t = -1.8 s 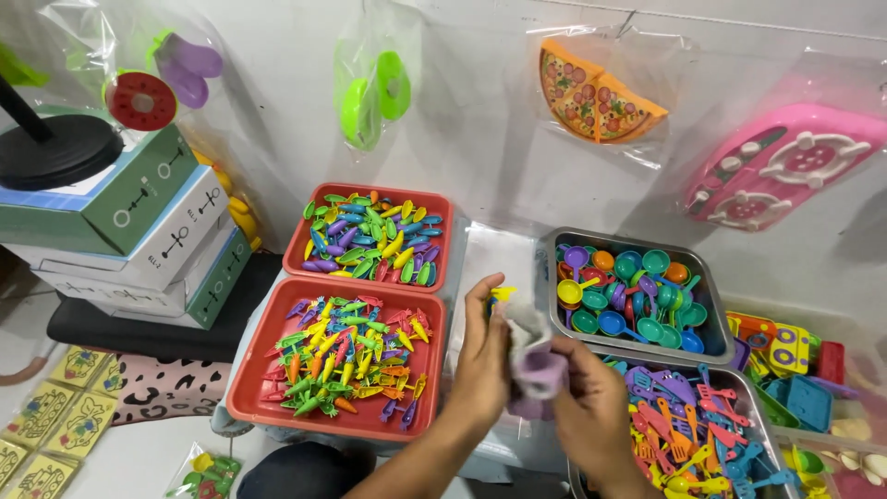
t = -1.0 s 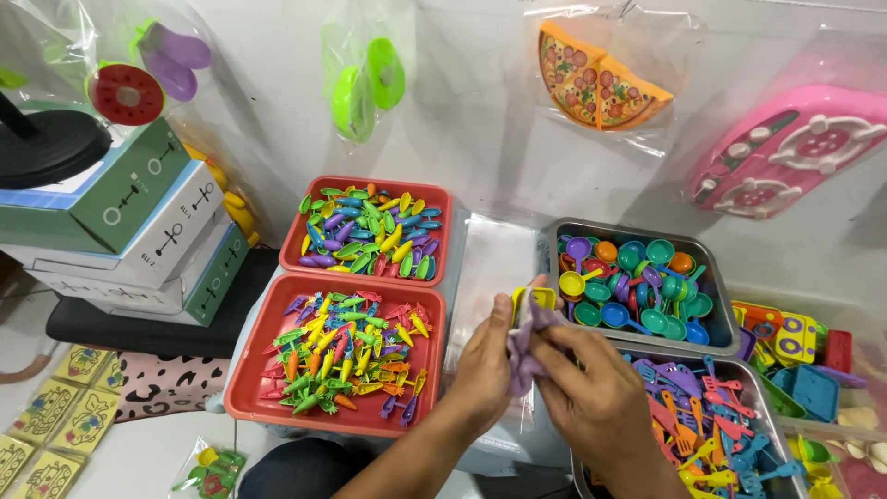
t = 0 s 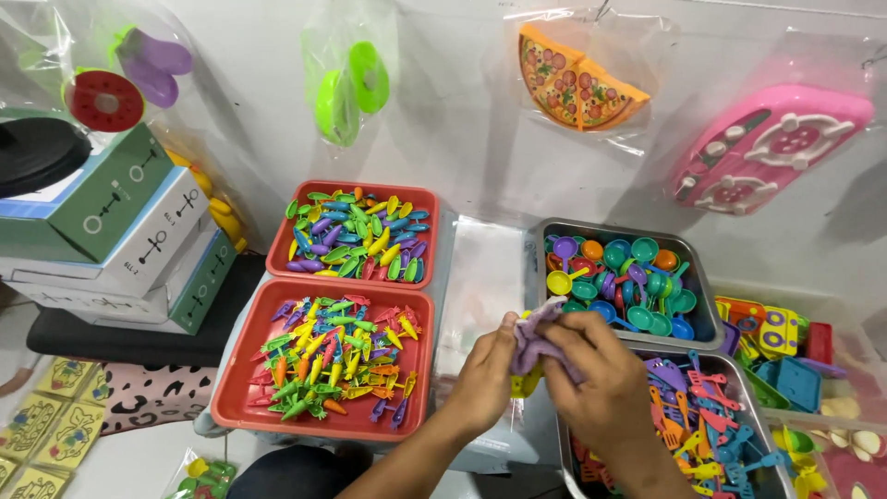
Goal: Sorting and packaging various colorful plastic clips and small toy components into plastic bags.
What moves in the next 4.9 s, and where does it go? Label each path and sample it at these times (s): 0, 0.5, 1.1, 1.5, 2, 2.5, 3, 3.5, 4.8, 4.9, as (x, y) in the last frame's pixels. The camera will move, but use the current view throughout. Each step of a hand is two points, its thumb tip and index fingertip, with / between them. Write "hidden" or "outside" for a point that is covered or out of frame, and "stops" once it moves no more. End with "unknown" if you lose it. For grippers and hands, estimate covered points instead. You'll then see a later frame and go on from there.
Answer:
purple and gray cloth: (541, 340) (540, 332) (540, 332) (547, 338) (507, 346) (503, 360) (505, 356) (517, 356) (508, 321) (506, 327)
yellow toy stove: (524, 366) (519, 356) (511, 349) (501, 328) (496, 310) (492, 315) (490, 315) (489, 309) stops
left hand: (507, 323)/(528, 353) (499, 313)/(515, 329) (500, 309)/(527, 345) (476, 296)/(495, 311) (474, 290)/(519, 312) (471, 291)/(522, 287) (474, 294)/(523, 284) (471, 298)/(514, 273) stops
right hand: (548, 356)/(542, 327) (555, 350)/(552, 328) (546, 346)/(547, 318) (548, 350)/(538, 323) (517, 366)/(507, 338) (515, 378)/(504, 351) (515, 371)/(515, 347) (520, 366)/(520, 344) (509, 376)/(493, 347) (509, 380)/(490, 352)

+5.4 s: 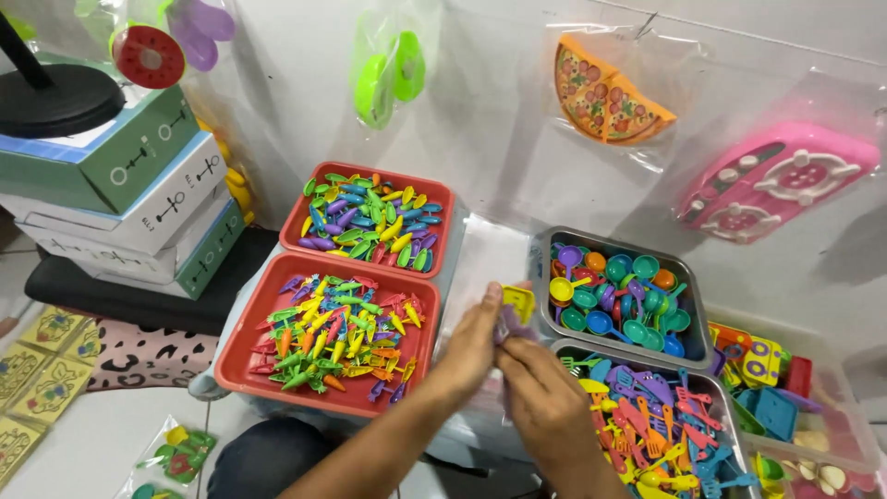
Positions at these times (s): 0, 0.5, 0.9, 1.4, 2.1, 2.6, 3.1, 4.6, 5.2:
purple and gray cloth: (511, 330) (536, 323) (544, 326) (587, 339) (542, 327) (559, 343) (560, 318) (552, 367) (463, 293)
yellow toy stove: (517, 305) (524, 336) (518, 355) (495, 342) (466, 326) stops
left hand: (492, 290)/(527, 292) (508, 305)/(541, 318) (522, 316)/(553, 320) (525, 341)/(514, 293) (550, 334)/(544, 317) (538, 326)/(528, 328) (548, 329)/(548, 320) (551, 375)/(554, 332) (453, 301)/(457, 278)
right hand: (506, 376)/(496, 355) (532, 359)/(525, 335) (540, 359)/(533, 335) (609, 318)/(604, 300) (539, 361)/(563, 323) (581, 324)/(581, 311) (547, 352)/(542, 326) (565, 348)/(608, 302) outside

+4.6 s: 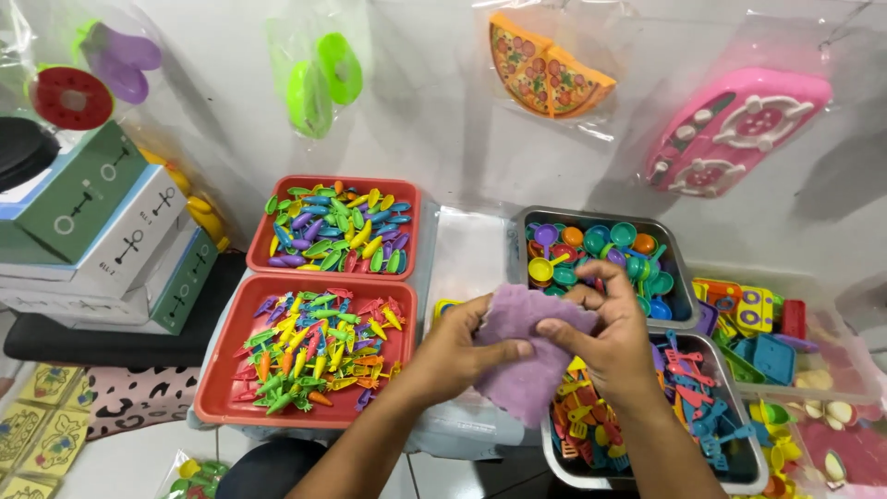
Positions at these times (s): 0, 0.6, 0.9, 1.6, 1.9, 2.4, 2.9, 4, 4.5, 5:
purple and gray cloth: (529, 349) (440, 287) (395, 280) (455, 293) (474, 299) (390, 275) (393, 281) hidden hidden (382, 283)
small orange toy pot: hidden hidden hidden (793, 361) (744, 333) hidden hidden hidden hidden hidden
left hand: (527, 358)/(529, 314) (430, 297)/(433, 273) (398, 275)/(398, 267) (450, 293)/(451, 283) (466, 309)/(462, 299) (370, 263)/(371, 253) (379, 269)/(374, 258) unknown
right hand: (541, 328)/(578, 276) outside/(854, 483) (761, 460)/(774, 450) (818, 377)/(799, 345) (741, 356)/(755, 335) (784, 448)/(792, 445) (743, 440)/(761, 441) (745, 419)/(750, 406) (734, 414)/(738, 405) (771, 396)/(774, 394)

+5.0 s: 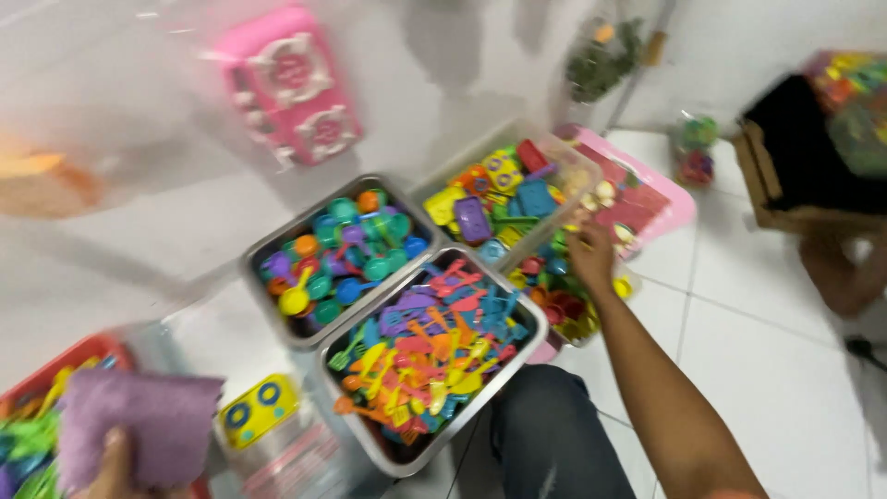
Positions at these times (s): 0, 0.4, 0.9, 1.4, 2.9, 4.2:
purple and gray cloth: (141, 424) (196, 394) (143, 422) (187, 416) (215, 387) (212, 421)
small yellow toy pot: hidden (343, 327) (74, 491) hidden (165, 430) (175, 414)
left hand: (114, 449)/(110, 426) (179, 415)/(204, 388) (150, 431)/(165, 399) (194, 441)/(224, 414) (176, 416)/(239, 405) (210, 433)/(225, 385)
right hand: (570, 235)/(572, 231) (378, 338)/(366, 305) (139, 477)/(92, 449) (250, 411)/(214, 368) (229, 423)/(178, 414) (220, 425)/(195, 379)

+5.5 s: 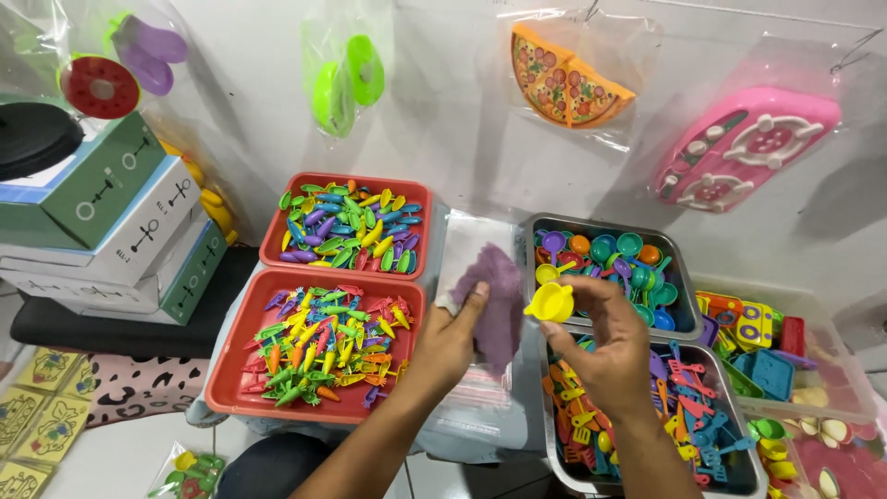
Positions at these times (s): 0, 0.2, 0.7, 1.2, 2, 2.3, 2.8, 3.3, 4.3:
purple and gray cloth: (491, 302) (520, 320) (400, 241) (419, 243) (437, 252) (446, 262) (504, 310) (517, 321) (512, 320)
small yellow toy pot: (550, 302) (535, 305) (511, 304) (472, 285) stops
teal toy frying pan: hidden hidden hidden hidden hidden (606, 279) (524, 290) (534, 318) (525, 317)
left hand: (484, 293)/(491, 297) (485, 294)/(520, 295) (390, 226)/(396, 221) (407, 237)/(414, 239) (425, 241)/(437, 257) (444, 251)/(458, 280) (479, 316)/(485, 320) (507, 318)/(512, 303) (492, 319)/(504, 301)
right hand: (542, 334)/(560, 280) (531, 332)/(544, 288) (506, 322)/(512, 287) (486, 287)/(494, 259) (590, 299)/(590, 288) (598, 281)/(600, 289) (539, 317)/(557, 282) (531, 335)/(536, 321) (535, 332)/(534, 316)

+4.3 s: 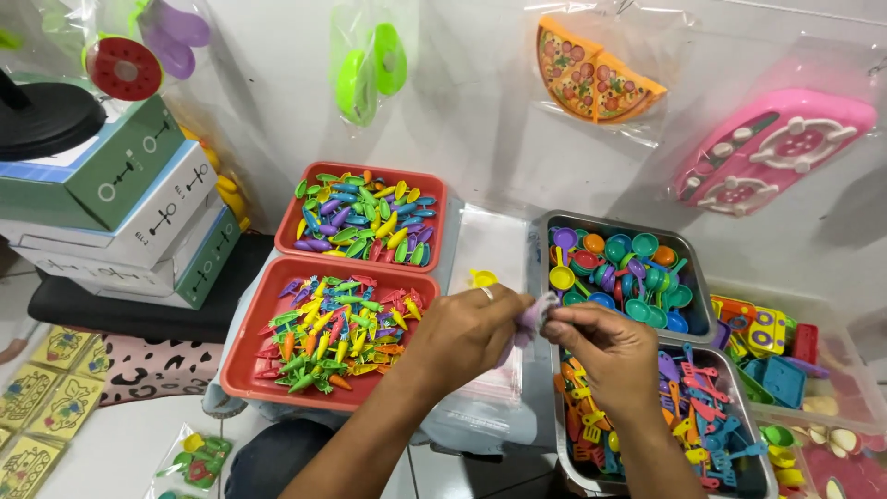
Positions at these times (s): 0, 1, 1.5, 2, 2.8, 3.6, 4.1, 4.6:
purple and gray cloth: (532, 319) (536, 312) (520, 304) (436, 269) (442, 262) (491, 285) (518, 308) (523, 317)
teal toy frying pan: (546, 316) (555, 314) (549, 273) (492, 299) (506, 299) hidden hidden hidden
bunch of coral-red toy utensils: hidden hidden hidden hidden hidden (653, 319) (537, 315) (549, 330)
left hand: (512, 318)/(525, 299) (534, 322)/(526, 336) (521, 309)/(509, 329) (396, 222)/(436, 224) (436, 249)/(439, 250) (508, 265)/(489, 260) (534, 321)/(522, 310) (521, 300)/(523, 309)
right hand: (552, 331)/(553, 316) (550, 332)/(552, 299) (561, 277)/(562, 266) (497, 295)/(506, 286) (630, 397)/(633, 365) (675, 324)/(673, 320) (556, 310)/(597, 272) (571, 324)/(589, 289)

